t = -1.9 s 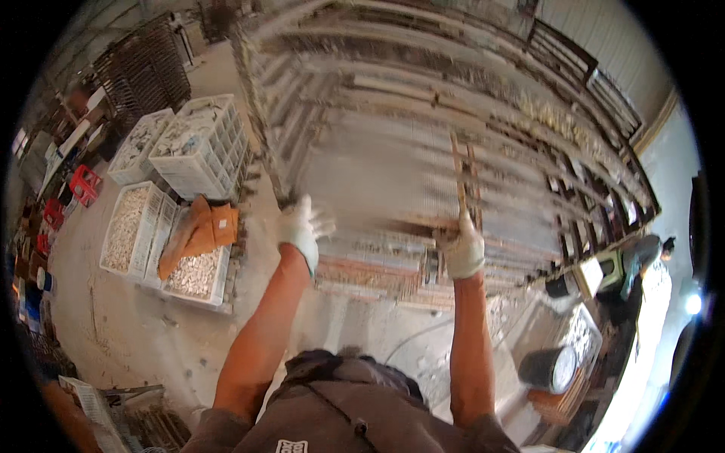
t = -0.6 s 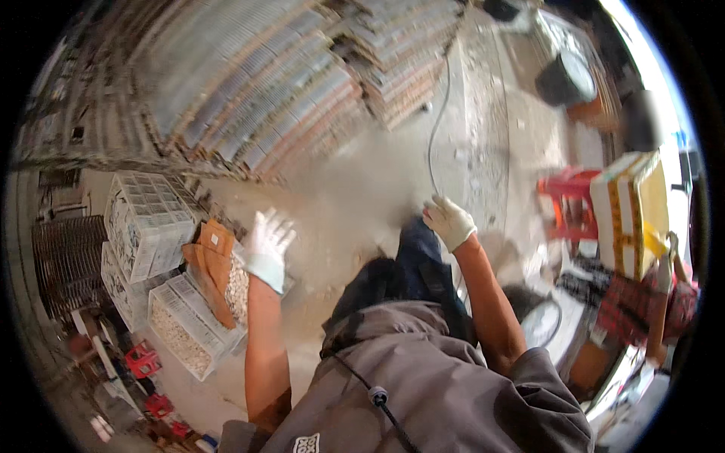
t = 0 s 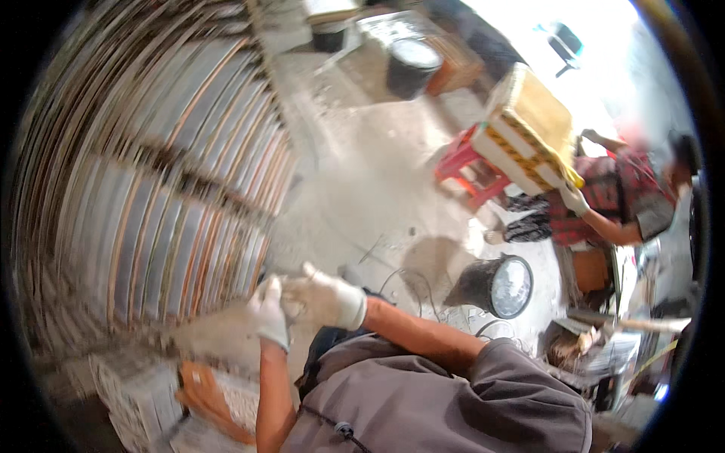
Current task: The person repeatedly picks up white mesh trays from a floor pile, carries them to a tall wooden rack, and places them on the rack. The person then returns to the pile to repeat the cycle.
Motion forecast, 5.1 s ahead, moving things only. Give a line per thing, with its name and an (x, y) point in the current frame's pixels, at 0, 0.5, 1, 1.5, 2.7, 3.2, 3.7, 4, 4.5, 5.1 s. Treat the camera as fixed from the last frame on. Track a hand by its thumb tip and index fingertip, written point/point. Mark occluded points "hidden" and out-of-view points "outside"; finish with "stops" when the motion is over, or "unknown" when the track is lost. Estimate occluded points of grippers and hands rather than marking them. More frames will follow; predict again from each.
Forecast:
left hand: (268, 279)/(279, 280) (298, 253)/(298, 256) (343, 278)/(341, 275) (390, 301)/(393, 279) (304, 287)/(300, 270) (323, 310)/(327, 289) (306, 299)/(315, 285) (316, 295)/(325, 279) (313, 290)/(320, 274) (301, 297)/(309, 288)
right hand: (300, 273)/(274, 289) (355, 295)/(314, 280) (409, 345)/(361, 319) (460, 325)/(416, 285) (325, 279)/(323, 246) (317, 266)/(318, 232) (309, 277)/(309, 244) (319, 277)/(318, 244) (336, 281)/(336, 248) (338, 294)/(340, 262)

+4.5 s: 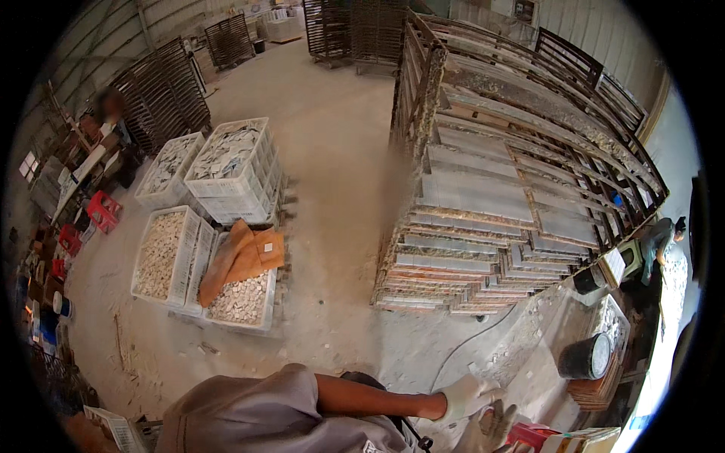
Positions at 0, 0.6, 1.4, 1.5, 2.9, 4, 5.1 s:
left hand: (495, 394)/(498, 391) (489, 388)/(486, 388) (471, 437)/(469, 438) (473, 433)/(471, 436) (515, 448)/outside outside outside
right hand: (482, 400)/(497, 388) (472, 405)/(488, 395) (446, 417)/(467, 409) (444, 423)/(468, 414) outside outside outside

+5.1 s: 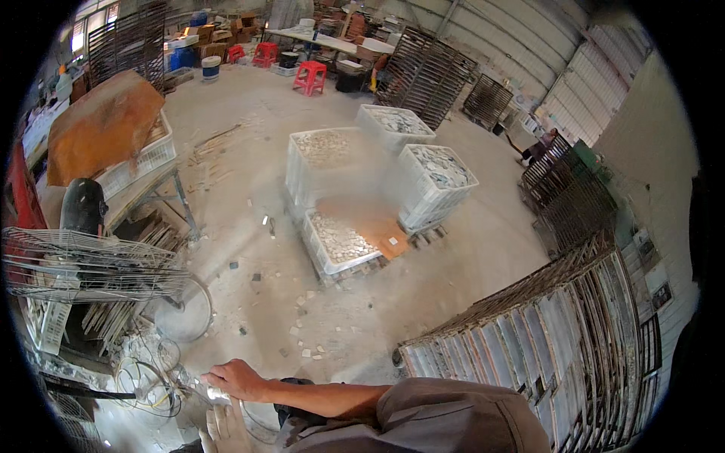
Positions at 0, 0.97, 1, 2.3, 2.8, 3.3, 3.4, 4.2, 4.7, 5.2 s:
left hand: (210, 405)/(222, 401) (209, 419)/(220, 414) (209, 419)/(220, 414) (211, 413)/(223, 409) (210, 415)/(223, 412) (207, 424)/(220, 420) (207, 425)/(220, 422) (210, 423)/(224, 419) (201, 436)/(215, 431) outside
right hand: (204, 383)/(215, 383) (201, 406)/(202, 408) (201, 405)/(200, 406) (201, 386)/(198, 383) (191, 415)/(202, 424) (201, 420)/(212, 425) (202, 421)/(212, 425) (190, 393)/(199, 390) outside outside

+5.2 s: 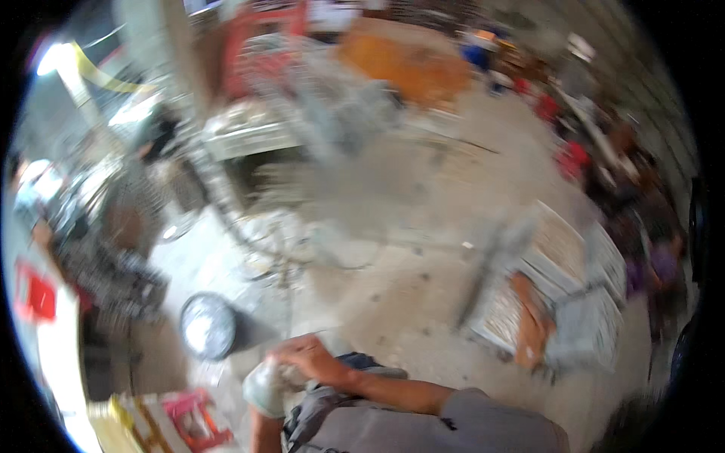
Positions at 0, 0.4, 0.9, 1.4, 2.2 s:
white work gloves: hidden (296, 347) (273, 353) (278, 381) outside
left hand: (279, 361)/(289, 368) (295, 379)/(295, 365) (260, 393)/(253, 385) (255, 382)/(268, 366) outside
right hand: (279, 358)/(270, 358) (291, 312)/(291, 324) (265, 320)/(265, 333) (247, 354)/(251, 367) outside

